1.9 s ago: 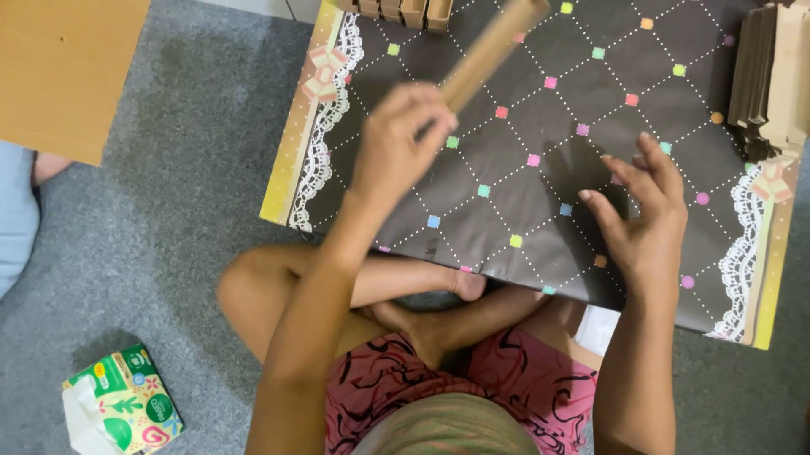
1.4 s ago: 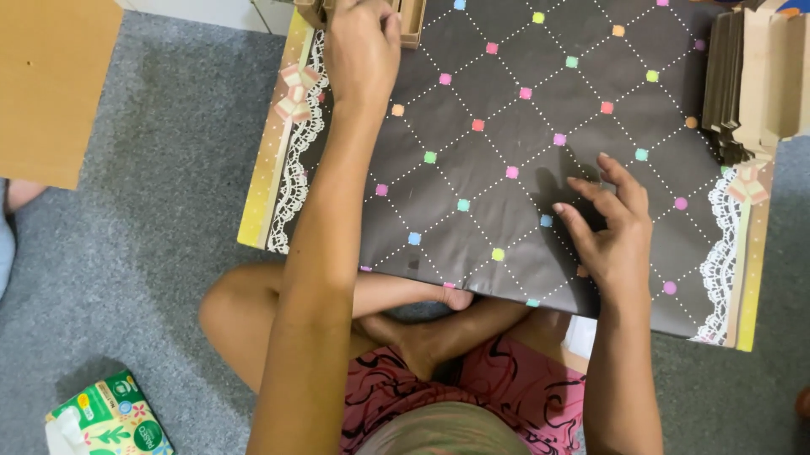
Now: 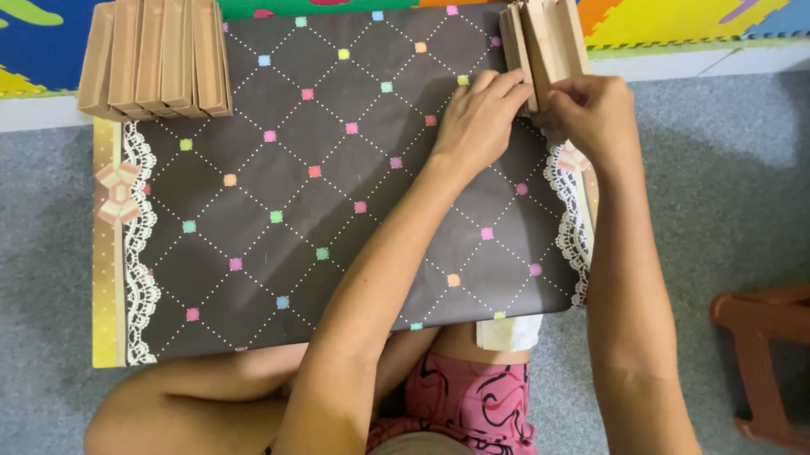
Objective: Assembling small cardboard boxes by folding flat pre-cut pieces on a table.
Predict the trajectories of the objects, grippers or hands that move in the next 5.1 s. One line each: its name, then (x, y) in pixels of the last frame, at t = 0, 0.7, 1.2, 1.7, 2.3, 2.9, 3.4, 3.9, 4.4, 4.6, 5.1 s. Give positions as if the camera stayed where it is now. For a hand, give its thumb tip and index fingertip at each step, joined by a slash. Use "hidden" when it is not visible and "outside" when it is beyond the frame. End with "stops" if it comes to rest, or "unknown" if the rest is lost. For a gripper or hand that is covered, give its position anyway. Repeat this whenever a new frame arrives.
pre-cut brown cardboard box piece: (554, 44) (524, 83) (374, 259) (382, 267) (373, 276) (384, 269) (383, 269) (380, 225) (389, 226) (390, 232) (387, 225)
left hand: (509, 111)/(527, 88) (418, 133)/(421, 90) (350, 305)/(344, 282) (351, 283)/(354, 266) (380, 317)/(374, 284) (393, 319)/(376, 279) (393, 320)/(379, 279) (390, 277)/(378, 236) (361, 242)/(363, 241) (368, 235)/(369, 193) (379, 245)/(379, 216)
right hand: (558, 100)/(551, 98) (580, 158)/(579, 155) (423, 279)/(425, 273) (433, 274)/(434, 265) (384, 308)/(370, 285) (407, 311)/(408, 272) (403, 311)/(403, 273) (399, 270)/(391, 235) (419, 240)/(423, 231) (423, 239)/(404, 185) (407, 252)/(391, 214)

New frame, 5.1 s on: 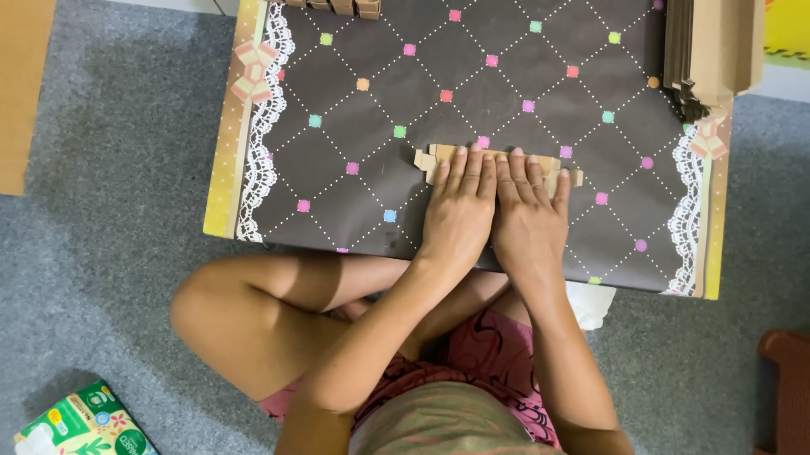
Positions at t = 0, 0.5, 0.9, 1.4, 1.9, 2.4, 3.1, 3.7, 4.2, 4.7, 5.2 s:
left hand: (481, 185)/(489, 155) (485, 200)/(484, 156) (485, 206)/(487, 158) (487, 205)/(488, 156) (489, 207)/(487, 156) (490, 212)/(477, 153) (492, 212)/(485, 158) (486, 204)/(469, 155) (473, 177)/(473, 177) (467, 173)/(468, 183) (457, 175)/(470, 183)
right hand: (507, 198)/(502, 157) (492, 198)/(499, 157) (497, 198)/(499, 158) (498, 196)/(500, 156) (496, 196)/(500, 155) (498, 196)/(501, 155) (510, 197)/(526, 157) (510, 202)/(518, 167) (515, 191)/(517, 187) (507, 182)/(510, 180) (502, 190)/(501, 174)

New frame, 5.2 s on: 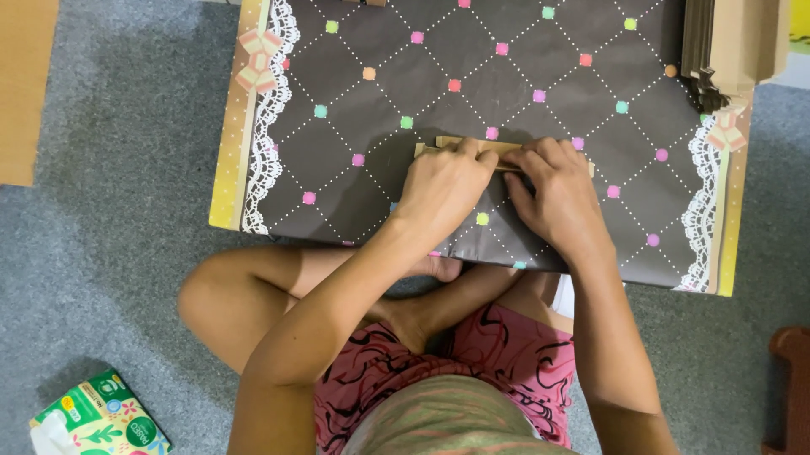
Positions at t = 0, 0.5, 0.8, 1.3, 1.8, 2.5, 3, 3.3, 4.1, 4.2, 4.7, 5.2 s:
left hand: (462, 162)/(474, 171) (474, 162)/(486, 158) (475, 167)/(482, 158) (475, 168)/(473, 163) (465, 167)/(462, 168) (474, 144)/(480, 139) (481, 135)/(487, 147) (477, 146)/(482, 154) (471, 165)/(472, 167) (472, 164)/(472, 170) (470, 165)/(471, 173) (473, 162)/(477, 175)
right hand: (508, 178)/(506, 162) (503, 173)/(509, 166) (505, 181)/(511, 169) (518, 181)/(523, 174) (528, 180)/(535, 172) (495, 177)/(493, 169) (494, 177)/(504, 154) (492, 175)/(504, 154) (521, 159)/(527, 153) (519, 162)/(525, 150) (518, 162)/(522, 156) (511, 163)/(512, 156)

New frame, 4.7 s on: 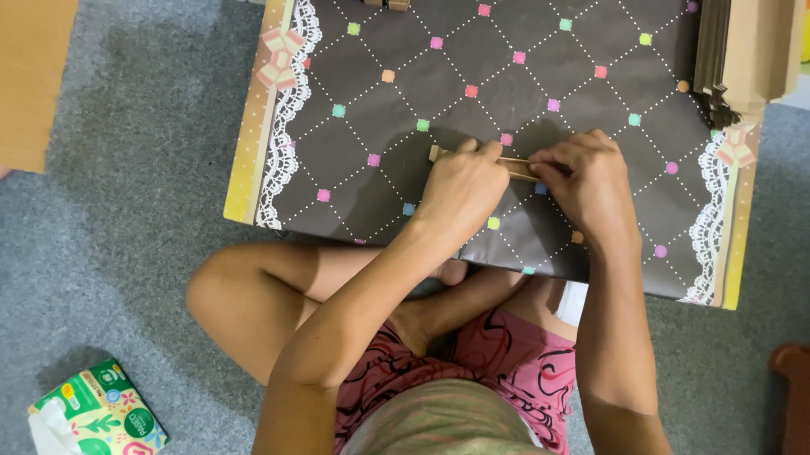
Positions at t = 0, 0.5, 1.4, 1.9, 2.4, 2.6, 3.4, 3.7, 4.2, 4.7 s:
left hand: (487, 171)/(487, 179) (489, 169)/(492, 182) (492, 164)/(487, 183) (474, 145)/(472, 153) (500, 154)/(508, 162) (515, 162)/(516, 162) (517, 169)/(498, 183) (517, 160)/(500, 185) (500, 175)/(491, 177) (480, 171)/(478, 175)
right hand: (535, 171)/(539, 165) (527, 172)/(529, 164) (542, 184)/(546, 177) (541, 183)/(545, 178) (543, 184)/(547, 180) (546, 184)/(549, 180) (567, 173)/(568, 161) (566, 163)/(565, 157) (534, 176)/(537, 169) (535, 179)/(538, 172)

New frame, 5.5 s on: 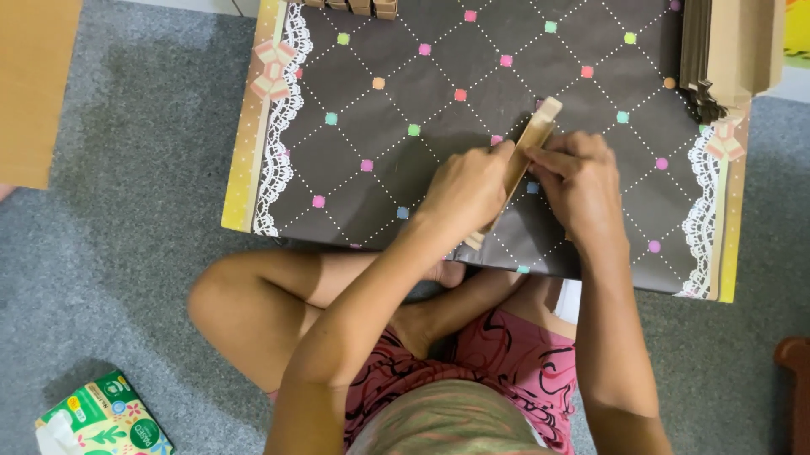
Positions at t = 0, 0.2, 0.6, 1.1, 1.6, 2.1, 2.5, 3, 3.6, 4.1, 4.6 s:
pre-cut brown cardboard box piece: (514, 172) (521, 174) (522, 177) (521, 180) (520, 181) (520, 182) stops
left hand: (495, 179)/(505, 161) (507, 189)/(510, 166) (515, 167)/(521, 120) (512, 172)/(522, 121) stops
right hand: (533, 167)/(528, 157) (536, 168)/(526, 151) (531, 162)/(552, 116) (537, 140)/(537, 123) (539, 132)/(539, 124) (538, 129)/(544, 118) (548, 123)/(540, 121) (534, 134)/(534, 126) (537, 122)/(531, 122) (540, 126)/(530, 123) (540, 129)/(530, 126)

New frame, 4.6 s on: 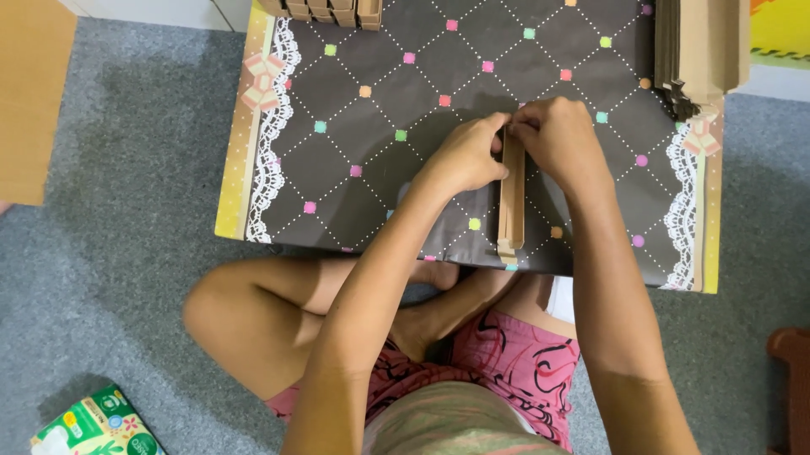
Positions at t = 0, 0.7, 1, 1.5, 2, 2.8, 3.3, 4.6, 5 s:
pre-cut brown cardboard box piece: (513, 188) (518, 188) (523, 178) (518, 163) (516, 168) (508, 182) (509, 199) (508, 204) (506, 205)
left hand: (500, 175)/(506, 121) (506, 172)/(502, 117) (489, 171)/(490, 128) (471, 166)/(486, 150) (498, 176)/(503, 175) (513, 212)/(504, 205) (509, 175)/(518, 135) (510, 175)/(505, 131) (510, 177)/(514, 142)
right hand: (526, 132)/(516, 129) (506, 142)/(527, 111) (502, 158)/(519, 129) (525, 179)/(524, 171) (522, 185)/(524, 176) (520, 169)/(532, 160) (524, 169)/(531, 147) (525, 161)/(529, 144) (522, 156)/(526, 146)

